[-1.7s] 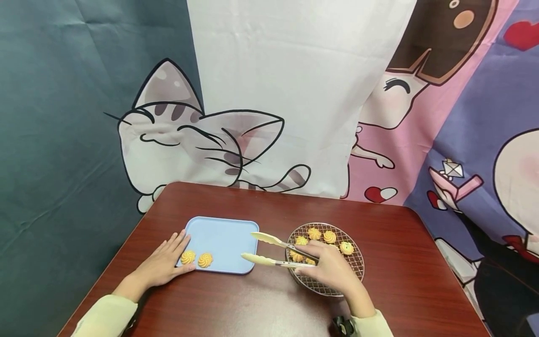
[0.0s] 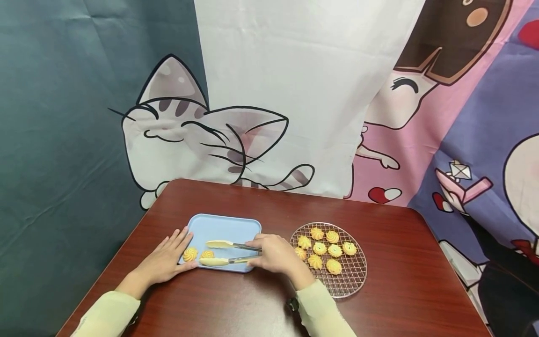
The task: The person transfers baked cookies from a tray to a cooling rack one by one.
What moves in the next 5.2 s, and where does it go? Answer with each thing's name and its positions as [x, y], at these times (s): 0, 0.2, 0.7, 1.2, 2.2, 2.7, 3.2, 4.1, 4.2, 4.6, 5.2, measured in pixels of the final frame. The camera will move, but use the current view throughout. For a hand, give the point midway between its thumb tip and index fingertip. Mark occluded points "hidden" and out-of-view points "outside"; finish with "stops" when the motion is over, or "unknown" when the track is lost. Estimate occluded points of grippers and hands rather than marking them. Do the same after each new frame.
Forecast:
metal tongs with cream tips: [239, 254] [238, 254] [238, 255] [242, 253] [273, 247] [291, 248] [306, 249] [340, 259] [344, 260] [358, 267] [374, 276]
yellow swirl cookie: [208, 256] [208, 256] [209, 254] [210, 250] [239, 239] [257, 237] [271, 237] [306, 239] [309, 240] [323, 246] [338, 252]
right hand: [243, 257] [242, 258] [241, 260] [247, 257] [279, 252] [297, 253] [313, 256] [350, 268] [353, 269] [368, 279] [382, 292]

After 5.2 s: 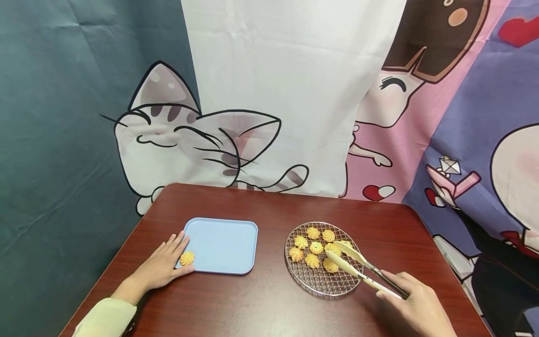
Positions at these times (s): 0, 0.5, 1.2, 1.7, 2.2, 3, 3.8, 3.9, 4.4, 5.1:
metal tongs with cream tips: [370, 272] [379, 277] [383, 280] [385, 281] [373, 279] [325, 265] [285, 253] [279, 252] [255, 250] [236, 249]
yellow swirl cookie: [334, 250] [343, 254] [347, 258] stops
right hand: [378, 287] [388, 292] [394, 296] [396, 297] [382, 292] [332, 270] [289, 257] [284, 256] [259, 253] [238, 251]

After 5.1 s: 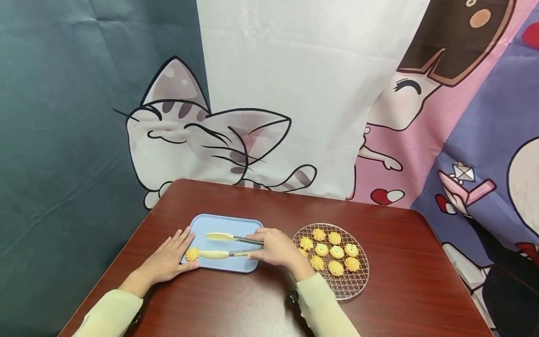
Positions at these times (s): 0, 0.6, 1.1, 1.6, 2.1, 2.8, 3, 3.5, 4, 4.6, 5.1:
metal tongs with cream tips: [241, 247] [232, 246] [228, 246] [225, 248] [231, 246] [248, 243] [255, 243] [274, 243] [293, 244] [315, 250] [332, 257]
yellow swirl cookie: [192, 255] [192, 255] [192, 255] [192, 252] [197, 248] [212, 244] [220, 242] [237, 239] [256, 238] [277, 238] [293, 242]
right hand: [244, 249] [234, 249] [230, 249] [228, 251] [234, 249] [251, 247] [259, 247] [277, 247] [297, 248] [321, 254] [341, 265]

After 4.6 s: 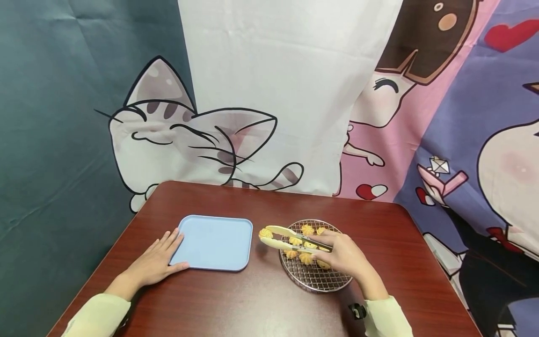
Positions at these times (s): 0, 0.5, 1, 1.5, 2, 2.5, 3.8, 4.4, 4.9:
metal tongs with cream tips: [303, 244] [320, 250] [336, 263] [346, 272] [352, 280] [358, 287] [360, 287] [361, 284] [359, 275]
yellow swirl cookie: [266, 235] [282, 238] [296, 248] [306, 255] [311, 263] [315, 270] [317, 275] stops
right hand: [310, 248] [329, 257] [346, 270] [357, 282] [363, 291] [367, 298] [369, 298] [370, 294] [370, 286]

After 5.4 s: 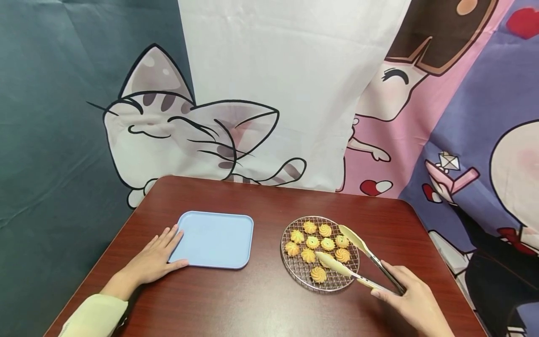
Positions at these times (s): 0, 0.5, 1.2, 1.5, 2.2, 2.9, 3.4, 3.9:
metal tongs with cream tips: [367, 270] [379, 265] [392, 253] [396, 253] [394, 253] [390, 254] [390, 255] hidden
right hand: [376, 278] [386, 272] [400, 259] [403, 258] [400, 258] [395, 259] [394, 260] unknown

